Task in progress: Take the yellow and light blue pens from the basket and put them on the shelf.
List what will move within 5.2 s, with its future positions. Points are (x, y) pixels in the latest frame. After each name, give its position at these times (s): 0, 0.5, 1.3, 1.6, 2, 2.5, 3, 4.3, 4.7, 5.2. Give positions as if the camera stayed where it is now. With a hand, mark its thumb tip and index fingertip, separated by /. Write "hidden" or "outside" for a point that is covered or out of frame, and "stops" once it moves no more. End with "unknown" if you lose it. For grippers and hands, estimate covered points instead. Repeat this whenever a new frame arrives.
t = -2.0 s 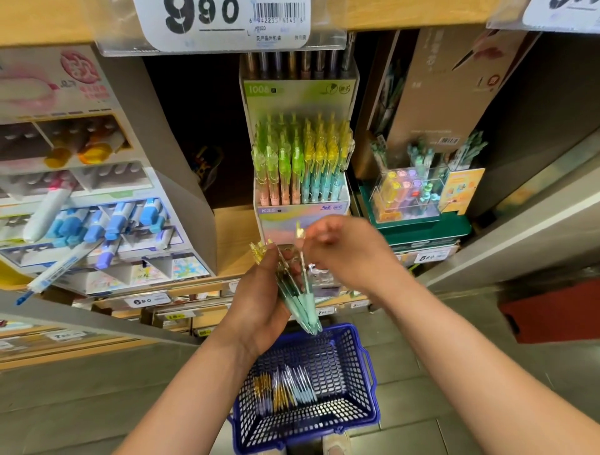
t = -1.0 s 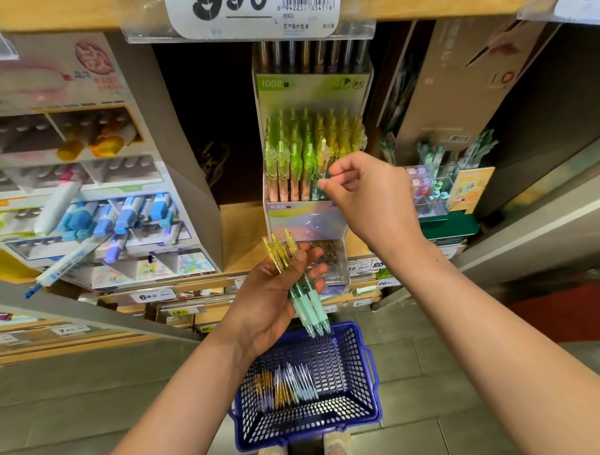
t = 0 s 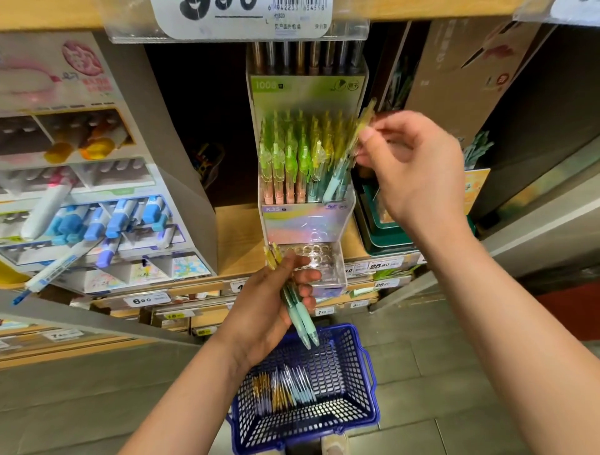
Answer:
yellow and light blue pen: (350, 152) (329, 170) (328, 171) (328, 171) (328, 171) (328, 171) (328, 171) (328, 171) (328, 171) hidden
yellow and light blue pen: hidden hidden (322, 237) (360, 153) (343, 167) (339, 171) (339, 171) (339, 171) (339, 171) hidden
yellow and light blue pen: hidden hidden (300, 290) (299, 287) (305, 282) (319, 261) (355, 178) (351, 172) (351, 172) hidden
left hand: (294, 254)/(310, 261) (306, 269)/(296, 255) (306, 254)/(323, 256) (301, 244)/(323, 251) (306, 260)/(327, 247) (323, 253)/(330, 245) (334, 250)/(341, 247) (314, 244)/(334, 256) (280, 307)/(302, 319) (269, 376)/(283, 384)
right hand: (366, 132)/(366, 131) (334, 169)/(335, 164) (340, 203)/(334, 202) (384, 128)/(387, 125) (351, 152)/(353, 148) (322, 230)/(325, 233) (370, 162)/(366, 160) (361, 193)/(355, 193) (332, 309)/(319, 305) (306, 379)/(302, 377)

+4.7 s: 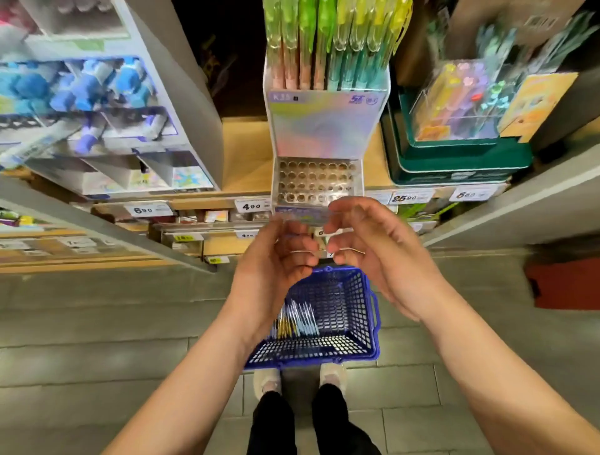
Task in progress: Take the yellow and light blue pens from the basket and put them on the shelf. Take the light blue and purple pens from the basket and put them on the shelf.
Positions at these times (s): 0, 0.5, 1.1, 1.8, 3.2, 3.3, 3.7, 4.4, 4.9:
bunch of light blue and purple pens: (302, 319) (302, 319) (302, 319) (302, 319) (291, 315) (290, 315) (286, 315) stops
left hand: (282, 220)/(307, 236) (272, 303)/(285, 312) (293, 304)/(297, 308) (294, 305)/(296, 308) (293, 300)/(297, 300) (293, 300)/(297, 300) (295, 299)/(293, 300) (288, 299)/(287, 298) (287, 296)/(290, 299)
right hand: (342, 219)/(327, 218) (308, 309)/(305, 307) (315, 321)/(319, 318) (309, 312)/(314, 315) (294, 303)/(294, 299) (293, 303)/(292, 298) (303, 303)/(303, 301) (298, 300)/(299, 302) (288, 303)/(288, 301)

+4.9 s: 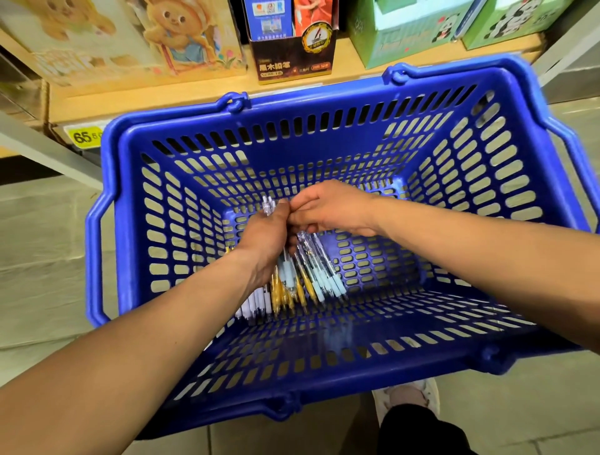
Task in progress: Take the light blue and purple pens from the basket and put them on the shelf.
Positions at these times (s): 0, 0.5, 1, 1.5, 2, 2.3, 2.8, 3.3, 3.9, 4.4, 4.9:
bunch of light blue and purple pens: (282, 251) (280, 253) (286, 254) (278, 253) (267, 255) (271, 254) (273, 255) (269, 255) (272, 253) (266, 255) (265, 253)
left hand: (285, 202)/(294, 216) (285, 212)/(282, 215) (290, 207)/(295, 216) (287, 210)/(280, 216) (277, 217)/(276, 219) (278, 208)/(263, 213) (277, 206)/(257, 212) (284, 216)/(271, 220) (278, 205)/(269, 217) (274, 215)/(275, 224) (273, 209)/(259, 219)
right hand: (290, 221)/(288, 216) (321, 241)/(326, 240) (292, 214)/(290, 207) (310, 228)/(313, 226) (312, 240)/(320, 238) (286, 228)/(289, 220) (298, 219)/(293, 217) (316, 256)/(331, 253) (280, 234)/(279, 233) (310, 241)/(322, 240) (290, 230)/(295, 233)

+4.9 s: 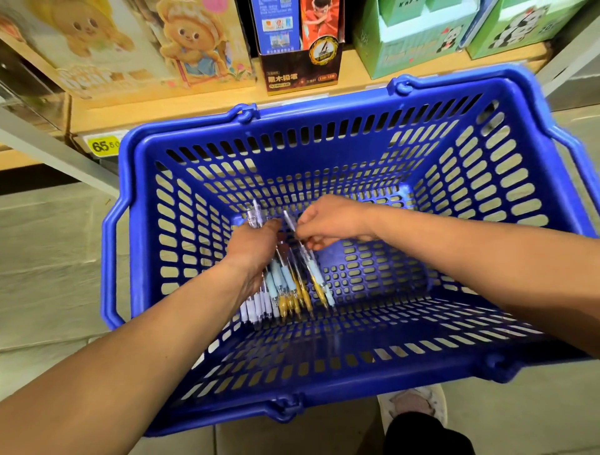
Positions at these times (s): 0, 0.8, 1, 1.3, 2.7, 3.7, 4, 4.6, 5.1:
left hand: (279, 215)/(266, 224) (288, 223)/(288, 234) (296, 226)/(292, 235) (294, 226)/(293, 235) unknown
right hand: (295, 236)/(300, 239) (313, 251)/(322, 251) (314, 258)/(333, 260) (304, 267)/(316, 266) unknown

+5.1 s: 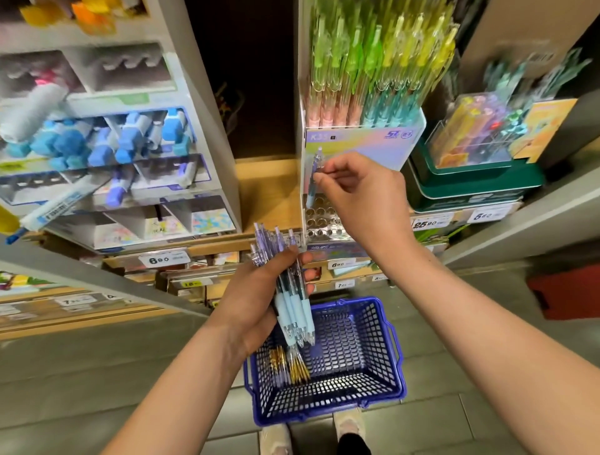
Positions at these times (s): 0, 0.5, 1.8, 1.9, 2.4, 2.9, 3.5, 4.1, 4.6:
light blue and purple pen: hidden (311, 282) (335, 170) (331, 172) (322, 183) (322, 183) hidden hidden hidden
light blue and purple pen: hidden hidden hidden hidden (309, 280) (321, 224) (324, 175) (317, 190) hidden
left hand: (299, 251)/(301, 250) (308, 249)/(313, 246) (310, 259)/(314, 254) (311, 260)/(314, 255) (311, 257)/(318, 253) (305, 252)/(312, 249) (298, 256)/(303, 251) (295, 264)/(306, 251) (306, 269)/(313, 257)
right hand: (318, 175)/(321, 171) (305, 216)/(307, 228) (343, 164)/(343, 154) (338, 167)/(336, 155) (320, 207)/(323, 215) (331, 193)/(335, 190) (329, 166)/(337, 153) (314, 202)/(321, 192) (293, 241)/(299, 239)

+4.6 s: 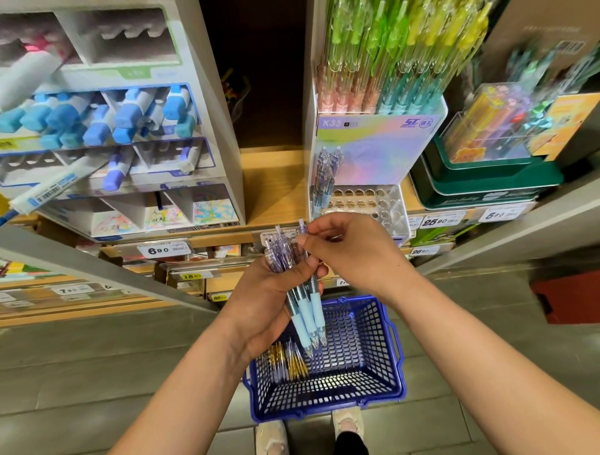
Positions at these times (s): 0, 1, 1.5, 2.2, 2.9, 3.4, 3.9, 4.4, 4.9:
bunch of light blue and purple pens: (293, 291) (295, 289) (298, 288) (297, 290) (298, 295) (299, 295) (299, 299) (306, 307) (316, 304)
light blue and purple pen: (313, 281) (364, 166) (344, 172) hidden hidden hidden hidden hidden hidden
light blue and purple pen: hidden hidden hidden (307, 279) (357, 162) (329, 188) hidden hidden hidden
light blue and purple pen: hidden hidden hidden hidden hidden hidden (315, 282) (358, 211) (348, 181)
left hand: (313, 264)/(320, 252) (304, 248)/(313, 250) (306, 250)/(316, 248) (302, 248)/(317, 246) (297, 253)/(313, 250) (299, 254)/(315, 257) (306, 252)/(320, 251) (309, 253)/(332, 258) (314, 265)/(319, 260)
right hand: (300, 235)/(306, 232) (372, 152)/(378, 140) (351, 167)/(359, 153) (319, 216)/(324, 223) (373, 152)/(372, 143) (330, 193)/(332, 180) (311, 236)/(312, 235) (375, 179)/(368, 185) (361, 170)/(359, 164)

